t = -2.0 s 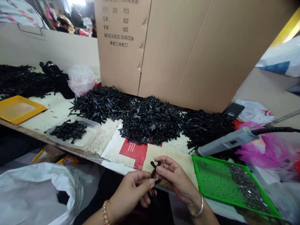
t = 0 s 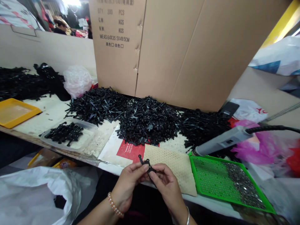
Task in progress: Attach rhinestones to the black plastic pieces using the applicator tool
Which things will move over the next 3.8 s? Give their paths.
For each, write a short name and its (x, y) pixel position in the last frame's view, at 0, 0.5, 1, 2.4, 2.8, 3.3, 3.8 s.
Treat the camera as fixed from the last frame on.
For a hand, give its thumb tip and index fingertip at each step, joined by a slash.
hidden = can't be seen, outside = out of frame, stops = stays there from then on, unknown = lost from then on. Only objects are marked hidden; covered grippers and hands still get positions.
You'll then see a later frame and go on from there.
black plastic linkage assembly: (147, 167) (163, 165) (188, 168) stops
grey corded applicator tool: (222, 141) (222, 141) (251, 163) (249, 176) stops
left hand: (150, 166)/(150, 166) (169, 162)/(164, 164) (199, 167)/(189, 167) (199, 169)/(187, 168) (199, 169)/(186, 168) (200, 169)/(187, 169) (200, 170)/(188, 170)
right hand: (152, 173)/(152, 169) (195, 169)/(211, 160) (215, 156)/(212, 150) (215, 170)/(212, 167) stops

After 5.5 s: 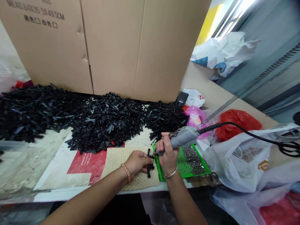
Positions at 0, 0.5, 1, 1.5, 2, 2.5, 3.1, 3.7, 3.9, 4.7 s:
grey corded applicator tool: (179, 139) (172, 136) (193, 158) (188, 159) (188, 160) (186, 149) (185, 150) (182, 152) (179, 151) (191, 159)
right hand: (165, 136)/(163, 136) (158, 136)/(157, 138) (180, 151)/(177, 149) (172, 156)/(171, 154) (172, 157)/(171, 156) (170, 145)/(167, 143) (170, 146)/(168, 144) (166, 148)/(164, 147) (161, 150)/(161, 150) (175, 156)/(173, 154)

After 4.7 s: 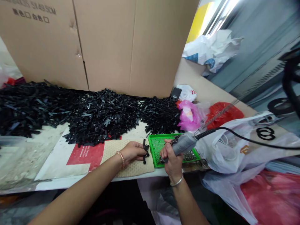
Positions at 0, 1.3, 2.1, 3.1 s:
grey corded applicator tool: (180, 145) (178, 146) (178, 147) (173, 130)
right hand: (166, 143)/(166, 142) (164, 144)/(164, 143) (165, 145)/(165, 142) (161, 127)/(159, 127)

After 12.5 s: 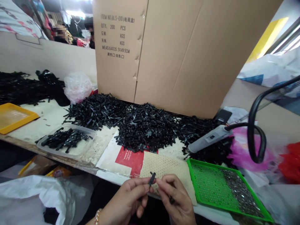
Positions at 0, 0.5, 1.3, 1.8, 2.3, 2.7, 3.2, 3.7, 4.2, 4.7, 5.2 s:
black plastic strip: (151, 180) (151, 178) (153, 177) (145, 182) (139, 175) (139, 165) (146, 175) (152, 179) (154, 191) (152, 185) (154, 185)
black plastic strip: (162, 187) (156, 185) (156, 184) (146, 187) (139, 180) (143, 174) (153, 181) (157, 189) (155, 200) (155, 195) (156, 194)
black cross-shaped plastic connector: hidden hidden hidden hidden hidden (144, 152) (151, 166) (156, 169) (156, 173) (153, 171) (155, 170)
left hand: (154, 185)/(156, 185) (154, 183)/(155, 186) (155, 176)/(155, 188) (145, 172)/(148, 181) (140, 170)/(142, 179) (137, 162)/(142, 171) (146, 168)/(150, 168) (155, 174)/(156, 182) (159, 183)/(160, 199) (158, 180)/(156, 190) (159, 180)/(158, 191)
right hand: (162, 191)/(156, 182) (163, 195)/(155, 182) (162, 197)/(154, 184) (151, 145)/(153, 142) unknown

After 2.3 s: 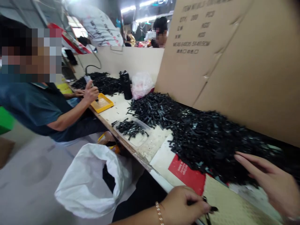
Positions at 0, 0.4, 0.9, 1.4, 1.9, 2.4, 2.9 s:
black plastic strip: (208, 211) (225, 206) outside outside outside outside outside
black plastic strip: (208, 218) outside outside outside outside outside outside
black cross-shaped plastic connector: hidden (226, 187) (244, 218) outside outside outside outside
left hand: (214, 206)/(209, 217) (226, 203)/(228, 217) (244, 223)/(240, 219) outside outside outside outside

